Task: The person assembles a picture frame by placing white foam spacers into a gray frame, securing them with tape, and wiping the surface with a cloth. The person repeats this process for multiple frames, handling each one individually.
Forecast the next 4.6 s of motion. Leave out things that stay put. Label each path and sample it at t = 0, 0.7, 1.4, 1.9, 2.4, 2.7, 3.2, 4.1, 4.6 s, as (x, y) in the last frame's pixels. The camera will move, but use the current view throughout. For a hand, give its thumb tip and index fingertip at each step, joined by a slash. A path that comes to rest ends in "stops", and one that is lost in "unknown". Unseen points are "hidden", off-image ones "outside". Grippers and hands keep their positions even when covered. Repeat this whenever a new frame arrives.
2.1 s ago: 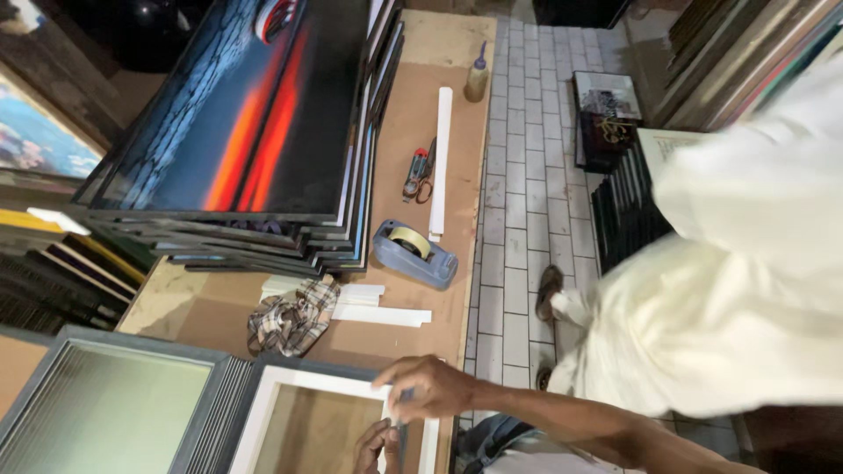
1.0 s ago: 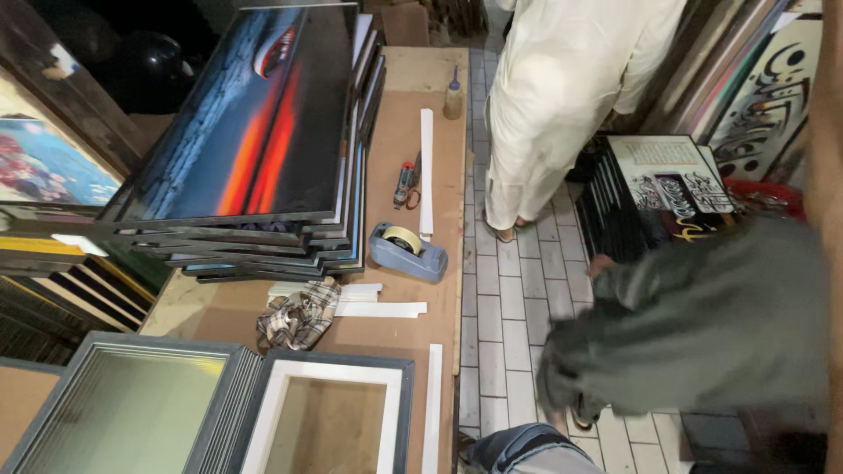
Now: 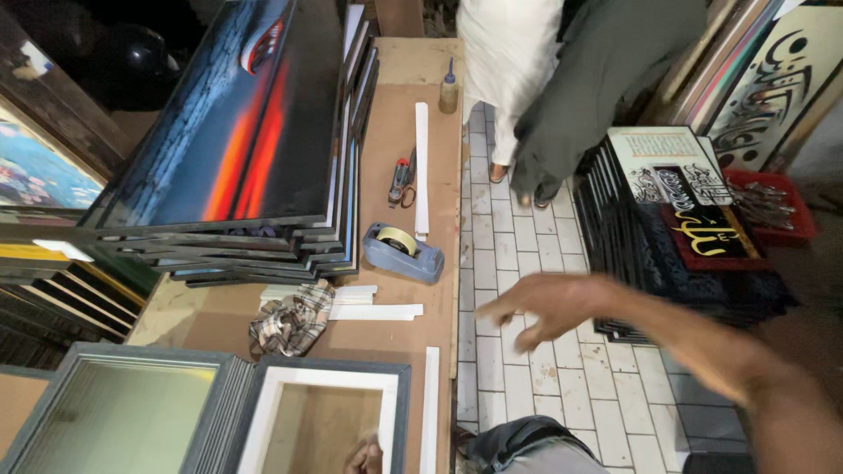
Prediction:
piece of clear tape: hidden (414, 407) outside outside outside outside outside hidden hidden
left hand: (383, 427)/(389, 417) (416, 420)/(418, 414) outside outside outside outside outside outside outside
right hand: (521, 350)/(477, 308) (428, 410)/(424, 402) outside outside outside outside outside outside outside

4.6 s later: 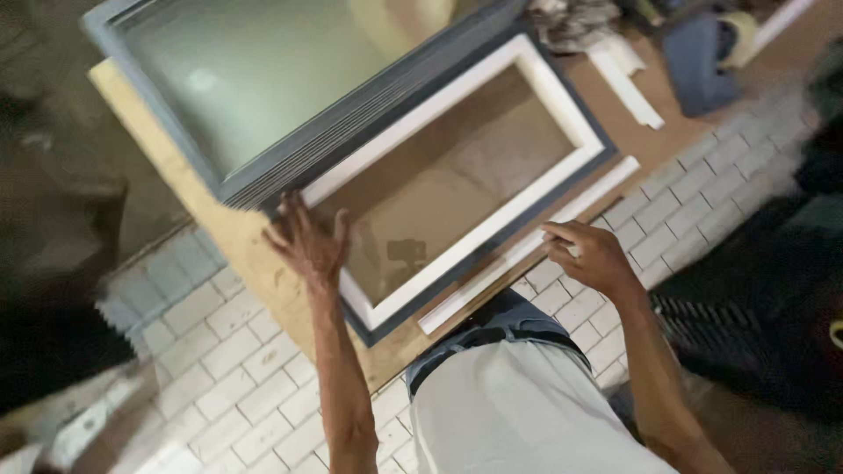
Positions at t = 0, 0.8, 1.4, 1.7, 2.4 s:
gray picture frame with glass: (290, 66) (290, 66) (290, 66) (290, 66) (374, 28)
left hand: (343, 213)/(294, 192) (348, 217)/(303, 207) (316, 278)/(290, 285) (228, 184)/(198, 183) (235, 202)/(225, 210)
right hand: (548, 248)/(544, 224) (648, 185)/(646, 160) (570, 114)/(568, 89) outside outside

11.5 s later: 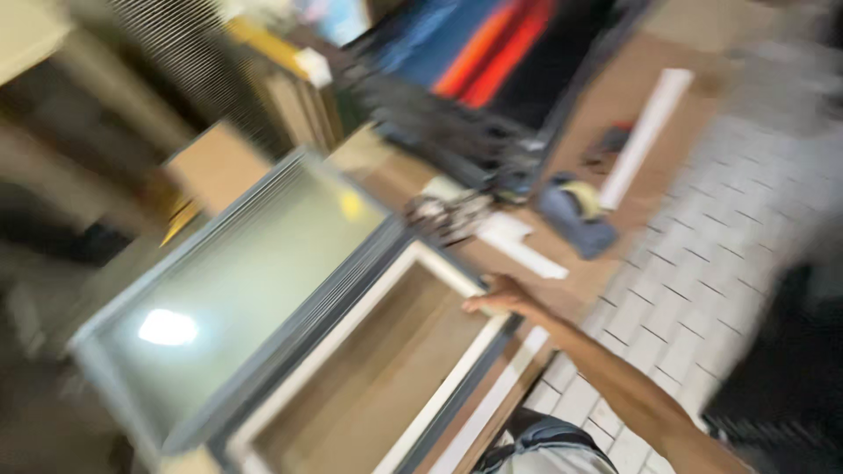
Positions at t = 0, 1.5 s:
right hand: (463, 309)/(483, 280) (497, 378)/(498, 366)

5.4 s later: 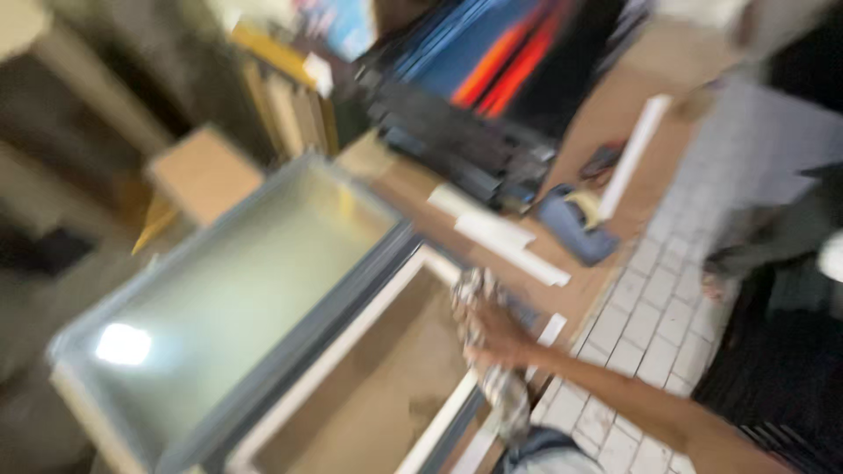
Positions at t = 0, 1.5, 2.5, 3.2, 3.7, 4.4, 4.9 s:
plaid cloth: (490, 345) outside (418, 321) outside (506, 354) (418, 209) (427, 224)
right hand: (467, 352)/(464, 308) outside (429, 337)/(392, 298) outside (505, 346)/(490, 329) (437, 230)/(430, 221) (568, 326)/(563, 305)

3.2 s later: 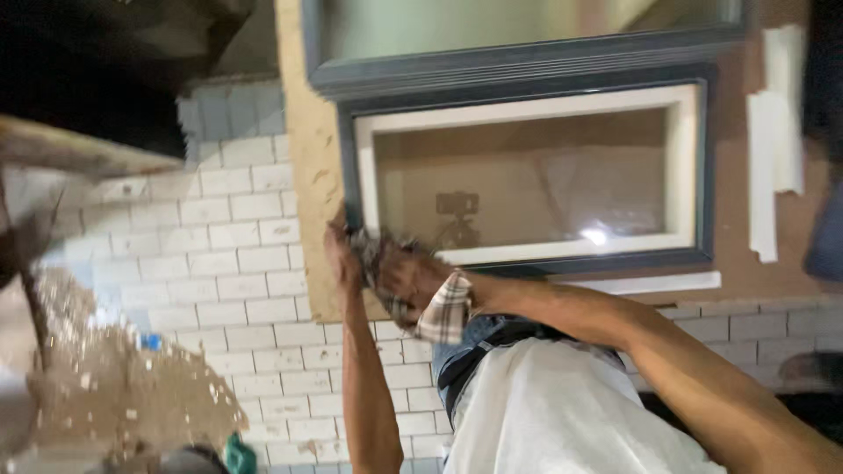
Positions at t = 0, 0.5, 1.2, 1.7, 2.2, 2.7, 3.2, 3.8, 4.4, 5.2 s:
plaid cloth: (419, 290) (664, 274) (797, 29) (780, 62) (780, 62) (780, 62) (780, 62) (780, 62) hidden hidden
long white foam spacer strip: (586, 287) (586, 287) (586, 287) (586, 287) (571, 303) (602, 309) (553, 199) (524, 111) (520, 119) (520, 119)
long white foam spacer strip: hidden hidden hidden hidden hidden (557, 296) (557, 296) (557, 296) (557, 296) (569, 315)
left hand: (329, 218)/(343, 200) (324, 216)/(325, 206) (346, 210)/(337, 214) (363, 218)/(353, 211) (524, 313)/(526, 287) (526, 308)/(528, 308) (387, 211)/(373, 205) (393, 141)/(377, 122) (449, 205)/(441, 196) (496, 309)/(500, 306)
right hand: (401, 311)/(382, 276) (646, 261)/(652, 235) (744, 84)/(749, 65) (719, 303)/(741, 284) (693, 299)/(692, 279) (700, 303)/(702, 293) (699, 178)/(700, 176) (667, 82)/(704, 90) (708, 287)/(715, 272) (691, 306)/(693, 297)

